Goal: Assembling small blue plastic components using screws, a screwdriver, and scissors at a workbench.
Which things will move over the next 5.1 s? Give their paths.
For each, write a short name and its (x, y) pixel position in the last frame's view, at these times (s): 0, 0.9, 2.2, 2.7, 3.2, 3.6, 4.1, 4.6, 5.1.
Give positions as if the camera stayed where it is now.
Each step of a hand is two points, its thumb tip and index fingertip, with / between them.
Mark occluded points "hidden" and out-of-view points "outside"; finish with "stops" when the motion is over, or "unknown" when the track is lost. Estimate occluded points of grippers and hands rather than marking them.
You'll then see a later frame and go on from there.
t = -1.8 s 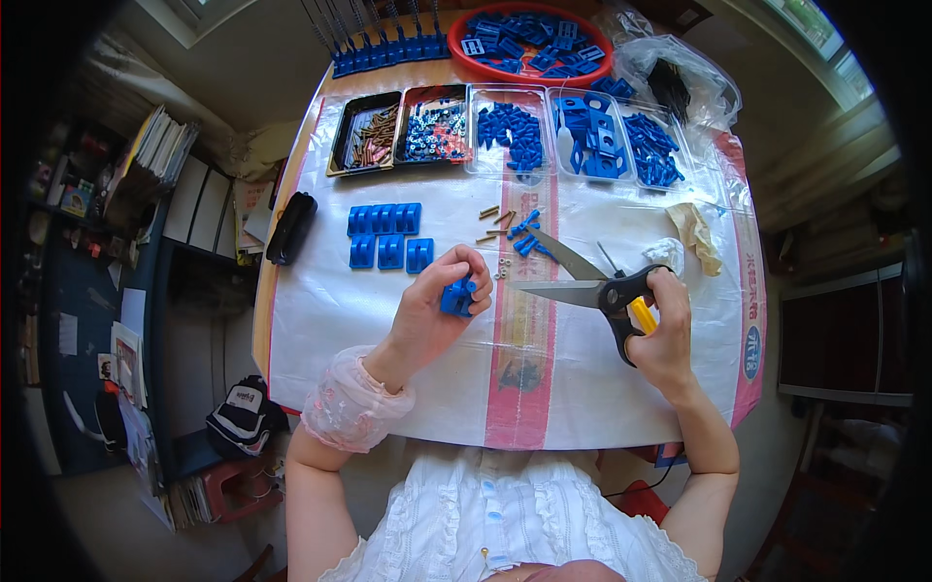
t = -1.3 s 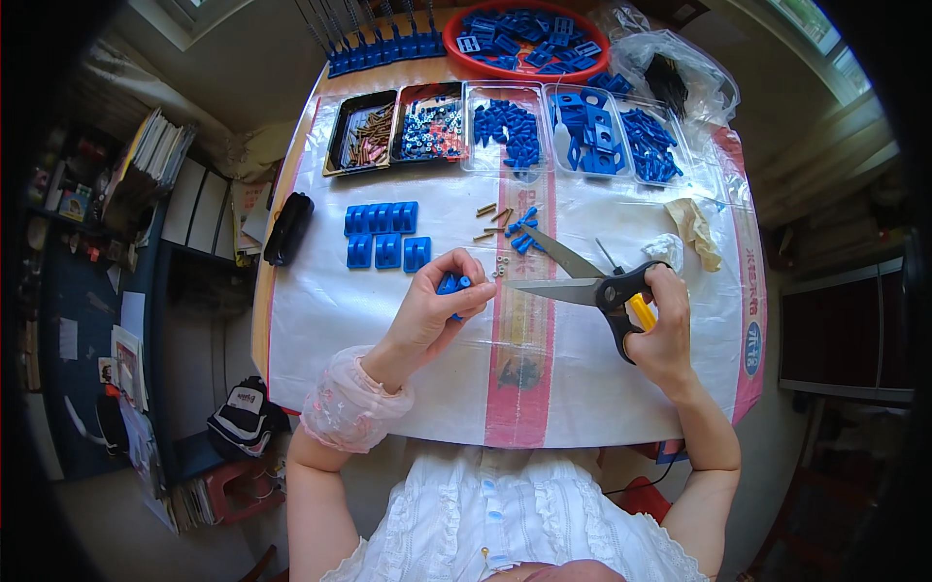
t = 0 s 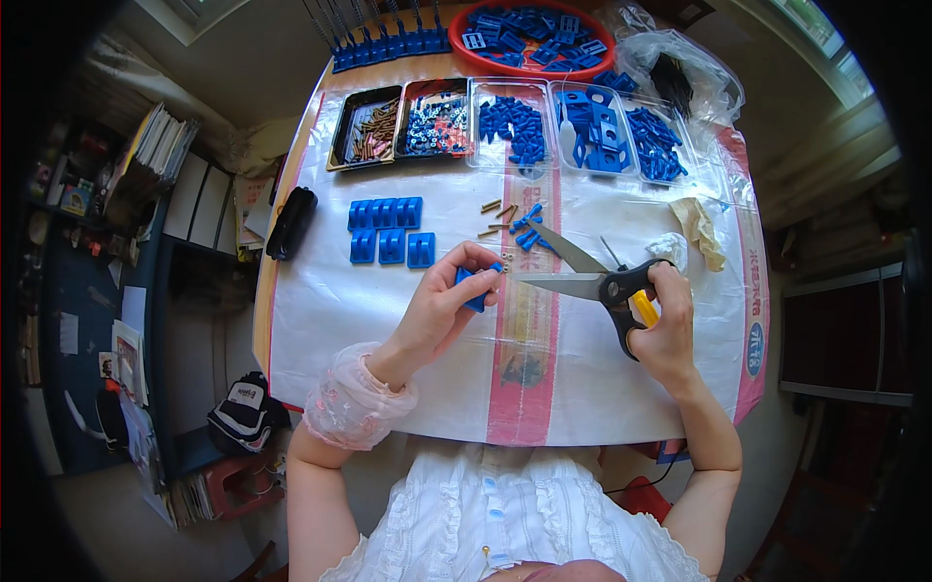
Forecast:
left hand: (492, 276)/(497, 265) (484, 265)/(479, 280) (516, 312)/(504, 291) stops

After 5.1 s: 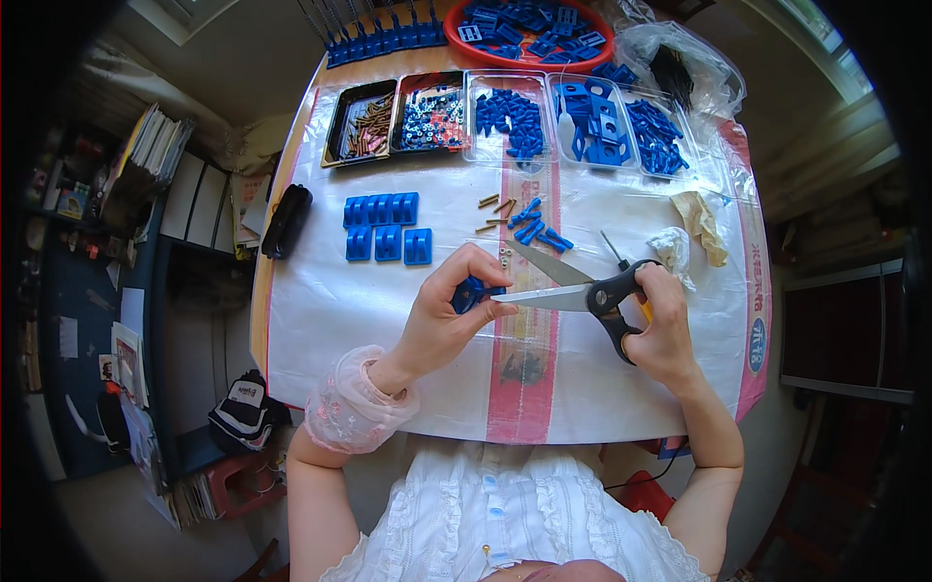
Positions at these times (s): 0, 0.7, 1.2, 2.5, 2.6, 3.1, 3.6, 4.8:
black-handled scissors: (597, 297) (597, 298) (596, 297) (722, 235) (757, 237) (764, 294) (747, 293) (737, 295)
blue plastic base with swivel stem: (469, 295) (468, 298) (466, 298) (456, 294) (455, 292) (463, 289) (453, 298) (489, 302)
left hand: (515, 312)/(501, 291) (515, 311)/(503, 291) (515, 311)/(500, 289) (476, 248)/(468, 273) (470, 241)/(472, 272) (490, 276)/(476, 270) (479, 277)/(457, 282) (489, 271)/(514, 267)
right hand: (626, 319)/(637, 289) (627, 320)/(637, 288) (627, 317)/(636, 289) (702, 261)/(733, 241) (736, 256)/(763, 241) (770, 325)/(775, 319) (741, 322)/(758, 326) (529, 309)/(528, 280)

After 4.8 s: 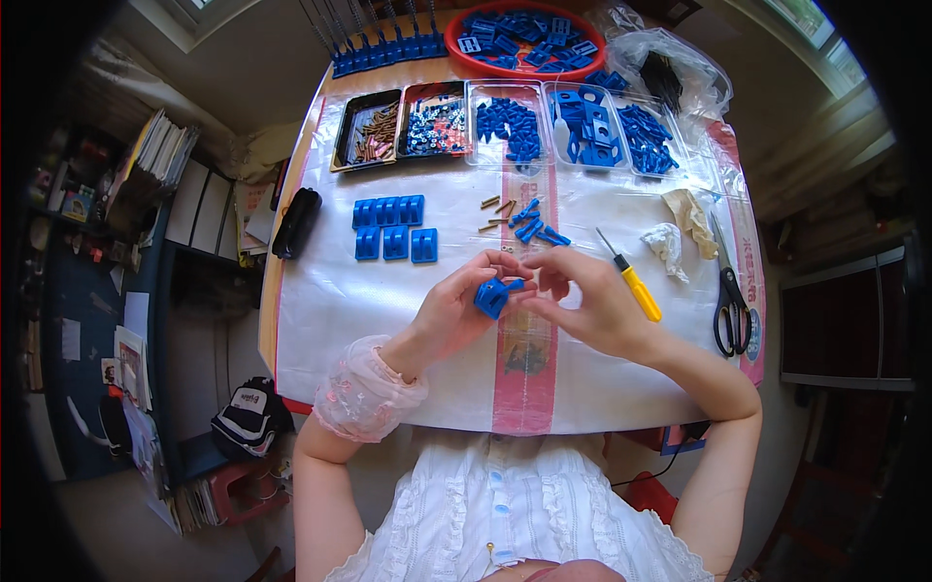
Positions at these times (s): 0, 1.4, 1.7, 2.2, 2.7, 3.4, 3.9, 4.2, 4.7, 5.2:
blue plastic base with swivel stem: (492, 297) (515, 315) (513, 309) (514, 316) (513, 317) (515, 341) (509, 281) (513, 287) stops
left hand: (492, 267)/(516, 264) (525, 300)/(534, 295) (520, 290)/(530, 291) (523, 306)/(531, 303) (522, 305)/(527, 307) (530, 336)/(530, 334) (504, 285)/(518, 273) (507, 294)/(521, 283) (507, 296)/(513, 283) (507, 296)/(508, 285)
right hand: (530, 301)/(529, 274) (524, 288)/(524, 296) (534, 285)/(514, 280) (538, 290)/(524, 291) (541, 281)/(525, 288) (535, 304)/(532, 312) (596, 224)/(594, 229) (606, 219)/(608, 218) (721, 134)/(723, 134) (661, 85)/(666, 84)

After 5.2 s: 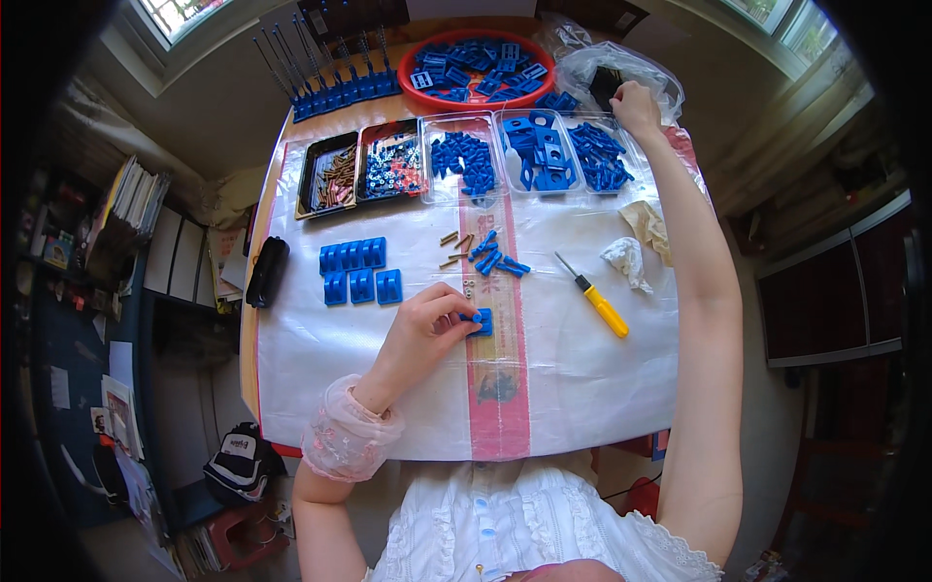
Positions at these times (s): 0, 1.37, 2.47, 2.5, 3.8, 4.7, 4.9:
black coiled antenna rod: hidden (596, 184) (517, 269) (517, 271) (499, 289) (491, 295) (490, 294)
right hand: (613, 99)/(618, 97) (578, 227)/(576, 227) (489, 302)/(494, 295) (489, 303)/(494, 295) (485, 310)/(490, 304) stops

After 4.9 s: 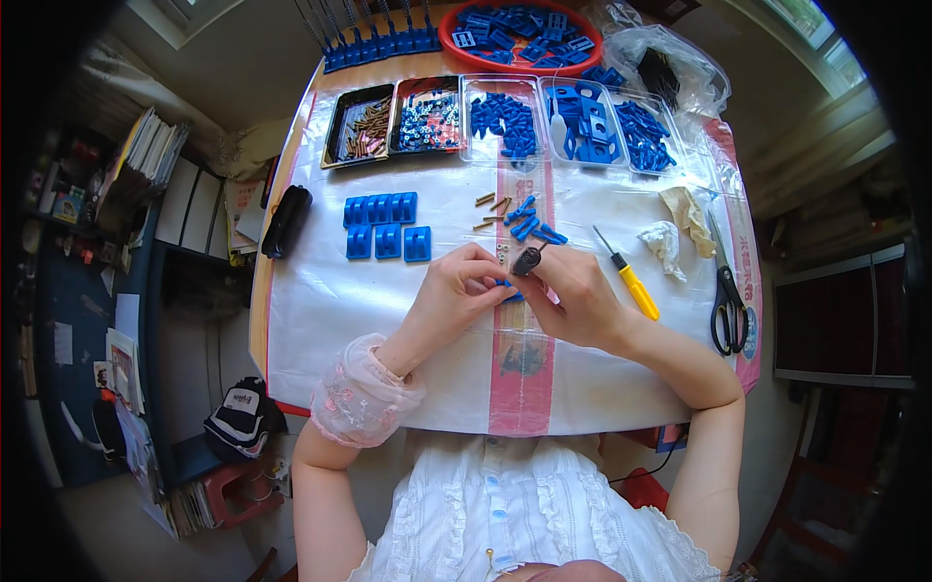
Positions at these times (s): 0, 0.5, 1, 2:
black coiled antenna rod: (527, 260) (530, 258) (532, 255) (632, 193)
right hand: (523, 281)/(528, 273) (524, 279)/(529, 274) (518, 277)/(528, 272) (591, 233)/(596, 225)

